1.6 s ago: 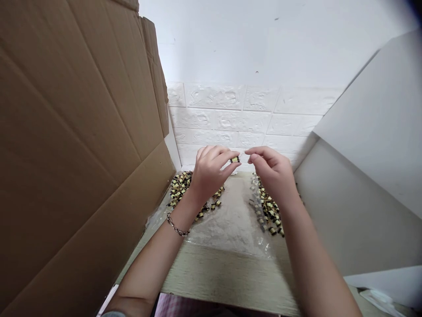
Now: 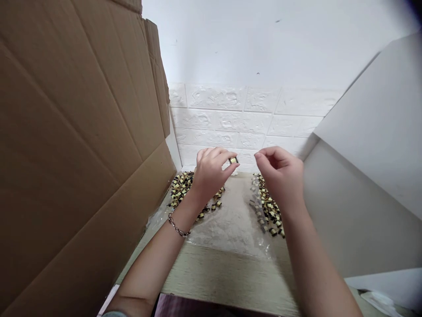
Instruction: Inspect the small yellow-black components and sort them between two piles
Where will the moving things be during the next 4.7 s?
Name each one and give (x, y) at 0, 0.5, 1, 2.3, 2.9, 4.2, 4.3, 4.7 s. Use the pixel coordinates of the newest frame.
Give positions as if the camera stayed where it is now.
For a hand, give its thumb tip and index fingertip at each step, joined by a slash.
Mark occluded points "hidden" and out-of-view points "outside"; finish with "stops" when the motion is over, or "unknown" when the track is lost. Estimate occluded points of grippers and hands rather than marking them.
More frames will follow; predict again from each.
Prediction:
right hand: (258, 156)/(256, 160) (244, 157)/(242, 155) (247, 155)/(244, 157) (242, 156)/(243, 163) (256, 149)/(250, 157) (244, 163)/(241, 164) stops

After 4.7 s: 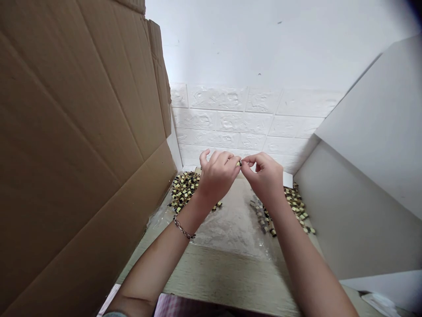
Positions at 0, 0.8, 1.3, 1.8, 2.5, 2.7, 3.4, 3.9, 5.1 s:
left hand: (240, 165)/(239, 162) (239, 165)/(239, 162) (238, 165)/(239, 163) (240, 164)/(239, 162) (241, 166)/(241, 163) (242, 166)/(241, 162) (244, 168)/(243, 162) (244, 168)/(243, 162) (251, 168)/(250, 162)
right hand: (245, 163)/(244, 165) (244, 164)/(243, 165) (244, 164)/(244, 166) (246, 163)/(244, 165) (250, 162)/(248, 162) (254, 158)/(253, 159) (247, 159)/(246, 160) (251, 158)/(249, 162) (249, 159)/(253, 168)

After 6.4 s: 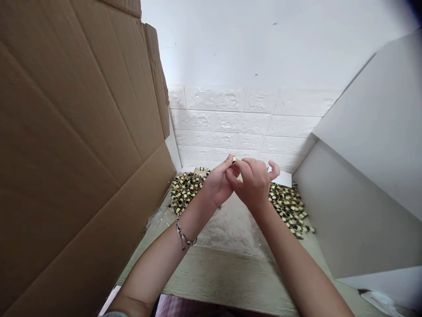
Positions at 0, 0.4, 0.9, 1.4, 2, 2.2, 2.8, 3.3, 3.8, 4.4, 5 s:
small yellow-black component: (234, 160) (231, 159) (234, 159) (241, 161) (237, 161) (237, 161) (240, 164) (241, 164) (244, 169) (237, 161) (236, 160)
left hand: (231, 156)/(236, 161) (228, 155)/(234, 161) (225, 154)/(222, 142) (244, 169)/(243, 154) (242, 167)/(242, 158) (241, 166)/(241, 158) (246, 170)/(244, 162) (245, 169)/(244, 161) (250, 174)/(247, 166) (244, 166)/(240, 159) (242, 164)/(238, 158)
right hand: (233, 166)/(237, 167) (234, 165)/(237, 166) (241, 159)/(240, 167) (250, 158)/(250, 169) (250, 156)/(249, 164) (254, 158)/(252, 161) (258, 158)/(256, 163) (259, 158)/(257, 163) (253, 160)/(251, 165) (255, 161)/(255, 167) (262, 169)/(266, 177)

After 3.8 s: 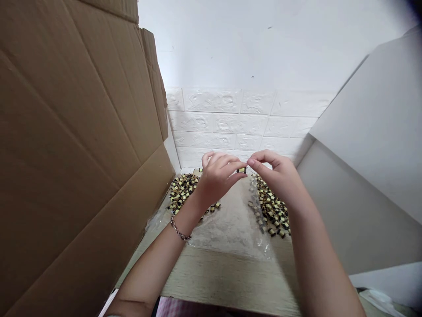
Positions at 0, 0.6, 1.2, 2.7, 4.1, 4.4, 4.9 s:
small yellow-black component: (241, 170) (235, 162) (233, 161) (237, 164) stops
left hand: (247, 175)/(245, 167) (242, 166)/(237, 160) (239, 165)/(236, 159) (243, 169)/(240, 162) (242, 167)/(238, 161) (241, 165)/(241, 161) (238, 160)/(242, 167)
right hand: (250, 161)/(248, 165) (252, 161)/(252, 168) (259, 170)/(263, 177) (252, 164)/(250, 165) (248, 166)/(244, 168) (248, 161)/(243, 165) (243, 164)/(240, 166)

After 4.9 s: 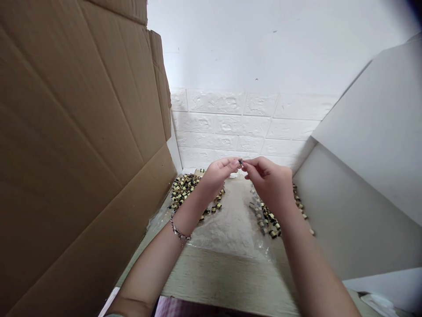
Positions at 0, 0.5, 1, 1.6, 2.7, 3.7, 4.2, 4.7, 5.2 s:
left hand: (241, 161)/(246, 168) (242, 162)/(243, 163) (240, 166)/(238, 160) (244, 170)/(243, 167) (239, 162)/(243, 169) (239, 159)/(241, 159) (239, 164)/(240, 159) (243, 170)/(242, 166) (243, 163)/(243, 172)

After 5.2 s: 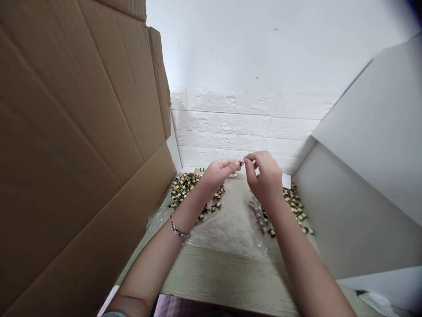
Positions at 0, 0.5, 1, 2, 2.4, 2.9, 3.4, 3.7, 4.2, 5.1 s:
left hand: (243, 162)/(242, 171) (240, 159)/(240, 168) (239, 160)/(240, 169) (241, 159)/(245, 163) (238, 156)/(244, 164) (239, 158)/(246, 165) (240, 158)/(245, 166) (240, 158)/(246, 165) (243, 161)/(247, 171) (232, 152)/(238, 158)
right hand: (247, 161)/(244, 163) (245, 163)/(242, 163) (243, 164)/(241, 166) (244, 163)/(241, 162) (245, 163)/(241, 162) (244, 163)/(239, 164) (246, 164)/(241, 164) (246, 166)/(242, 164) (249, 166)/(246, 168) (244, 171)/(242, 173)

